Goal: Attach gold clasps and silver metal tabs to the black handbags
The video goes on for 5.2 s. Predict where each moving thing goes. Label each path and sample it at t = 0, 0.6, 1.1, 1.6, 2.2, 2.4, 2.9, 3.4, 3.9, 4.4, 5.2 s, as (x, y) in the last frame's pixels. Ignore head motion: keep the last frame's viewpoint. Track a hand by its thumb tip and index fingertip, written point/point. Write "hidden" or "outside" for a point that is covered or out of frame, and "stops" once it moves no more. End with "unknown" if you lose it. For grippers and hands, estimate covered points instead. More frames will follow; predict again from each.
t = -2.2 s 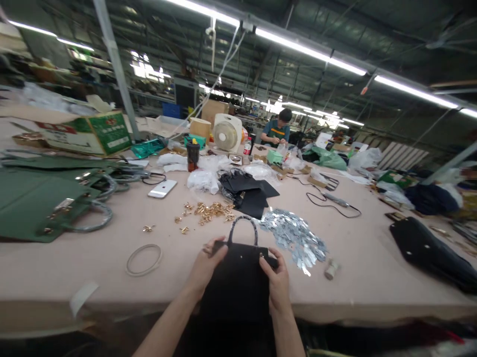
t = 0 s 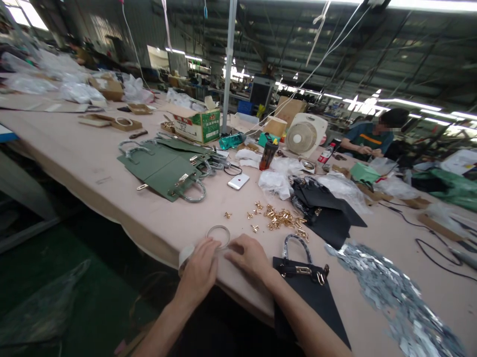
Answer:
small gold clasp: (254, 228) (254, 228) (254, 228) (254, 228) (254, 228) (255, 234) (259, 252) (265, 259) (265, 262) (266, 262) (263, 265)
left hand: (214, 258)/(222, 245) (220, 254)/(228, 254) (223, 252)/(227, 252) (225, 248)/(227, 252) (247, 224)/(245, 221) (260, 226)/(257, 227) (262, 256)/(264, 250) (268, 263)/(271, 255) (267, 267)/(264, 250) (268, 267)/(263, 252) (266, 272)/(261, 251)
right hand: (228, 255)/(229, 250) (231, 257)/(230, 260) (228, 256)/(225, 254) (227, 260)/(223, 261) (277, 229)/(276, 230) (297, 230)/(296, 232) (279, 246)/(276, 243) (275, 251)/(272, 253) (273, 255)/(271, 257) (275, 256)/(269, 253) (270, 263)/(263, 262)

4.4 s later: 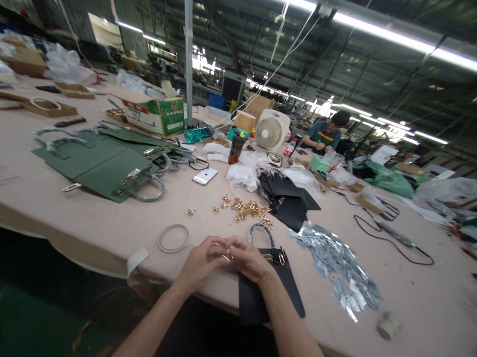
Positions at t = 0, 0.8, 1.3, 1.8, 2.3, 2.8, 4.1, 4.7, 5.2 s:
small gold clasp: (228, 256) (223, 259) (226, 254) (224, 254) (230, 253) (248, 270) (265, 309) (272, 332) (280, 344)
left hand: (229, 260)/(224, 246) (224, 265)/(222, 245) (226, 260)/(223, 253) (226, 270)/(227, 250) (231, 261)/(236, 248) (243, 279)/(248, 261) (259, 317)/(267, 306) (272, 341)/(272, 326) (272, 348)/(283, 340)
right hand: (233, 248)/(228, 246) (228, 255)/(221, 256) (229, 250)/(225, 256) (232, 248)/(230, 260) (236, 250)/(229, 257) (259, 281)/(254, 268) (276, 318)/(272, 321) (288, 347)/(283, 342) (296, 341)/(286, 343)

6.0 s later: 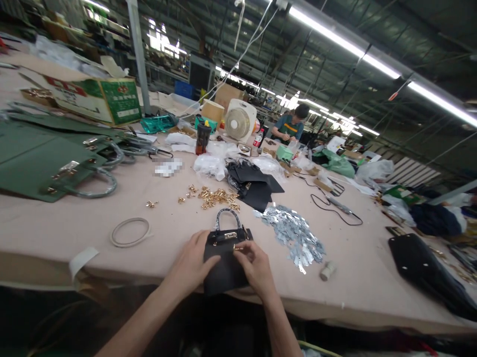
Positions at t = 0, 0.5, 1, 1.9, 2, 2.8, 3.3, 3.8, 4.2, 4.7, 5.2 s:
small gold clasp: (236, 247) (241, 234) (243, 235) (242, 235) (241, 234) hidden hidden hidden hidden hidden hidden
left hand: (215, 256)/(214, 233) (220, 231)/(214, 222) (223, 223)/(226, 228) (223, 228)/(228, 230) stops
right hand: (236, 253)/(236, 250) (245, 237)/(242, 235) (249, 236)/(245, 234) (246, 239)/(240, 232) (247, 239)/(240, 232) (243, 240)/(235, 233) stops

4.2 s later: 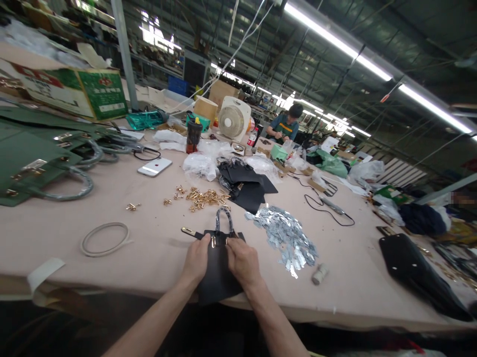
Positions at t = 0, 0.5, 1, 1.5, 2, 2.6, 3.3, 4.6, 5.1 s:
left hand: (210, 233)/(216, 247) (218, 236)/(218, 237) (217, 234)/(217, 239) (218, 233)/(217, 239) (219, 237)/(218, 238) (217, 236)/(216, 240) (219, 243)/(219, 240) (221, 239)/(219, 238) (221, 238)/(217, 239)

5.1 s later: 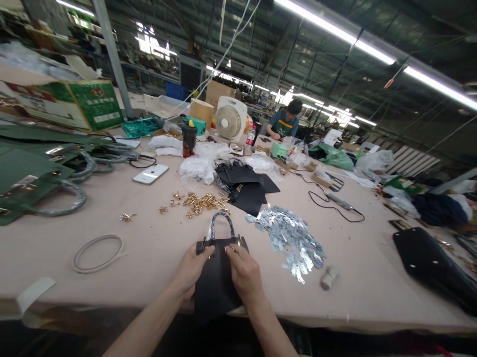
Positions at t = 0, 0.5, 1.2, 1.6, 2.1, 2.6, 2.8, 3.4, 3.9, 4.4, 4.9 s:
black handbag panel with handle: (218, 279) (218, 276) (214, 277) (205, 301) (178, 326) (170, 343) (169, 341) (173, 312) (176, 310) (178, 303) (178, 302)
small gold clasp: hidden hidden (225, 249) (215, 259) (196, 275) (188, 286) (186, 285) (189, 276) (191, 271) (194, 268) (193, 267)
left hand: (218, 246)/(214, 247) (217, 245)/(213, 246) (213, 247)/(209, 250) (192, 262)/(189, 261) (167, 282)/(167, 281) (161, 285)/(164, 276) (162, 284)/(162, 282) (175, 274)/(171, 274) (175, 267)/(174, 268) (177, 267)/(179, 266) (177, 264)/(173, 264)
right hand: (234, 257)/(224, 247) (233, 269)/(223, 247) (230, 256)/(227, 240) (223, 262)/(215, 260) (211, 282)/(195, 273) (204, 290)/(186, 287) (197, 289)/(184, 284) (191, 279)/(185, 279) (197, 274)/(189, 272) (202, 270)/(194, 269) (198, 273)/(192, 264)

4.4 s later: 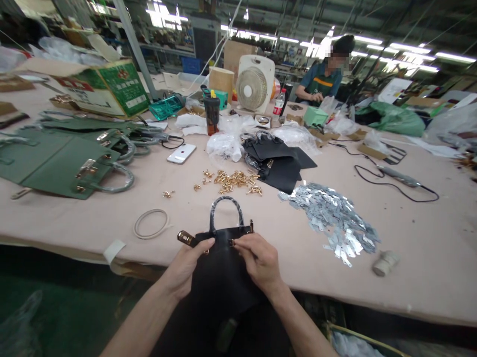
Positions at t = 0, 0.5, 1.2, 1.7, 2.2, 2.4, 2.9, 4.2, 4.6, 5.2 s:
black handbag panel with handle: (222, 273) (222, 271) (223, 269) (223, 269) (220, 271) (218, 275) (226, 268) (243, 244) (252, 273) (250, 267)
left hand: (217, 241)/(218, 239) (217, 238)/(212, 237) (215, 239)/(211, 239) (215, 239)/(211, 242) (214, 238)/(211, 244) (213, 238)/(210, 244) (215, 257)/(220, 229) (257, 266)/(236, 227) (250, 256)/(239, 229) (245, 237)/(236, 224)
right hand: (241, 246)/(234, 243) (237, 248)/(231, 239) (235, 245)/(228, 240) (233, 245)/(226, 242) (235, 246)/(225, 238) (234, 250)/(219, 240) (232, 270)/(237, 234) unknown

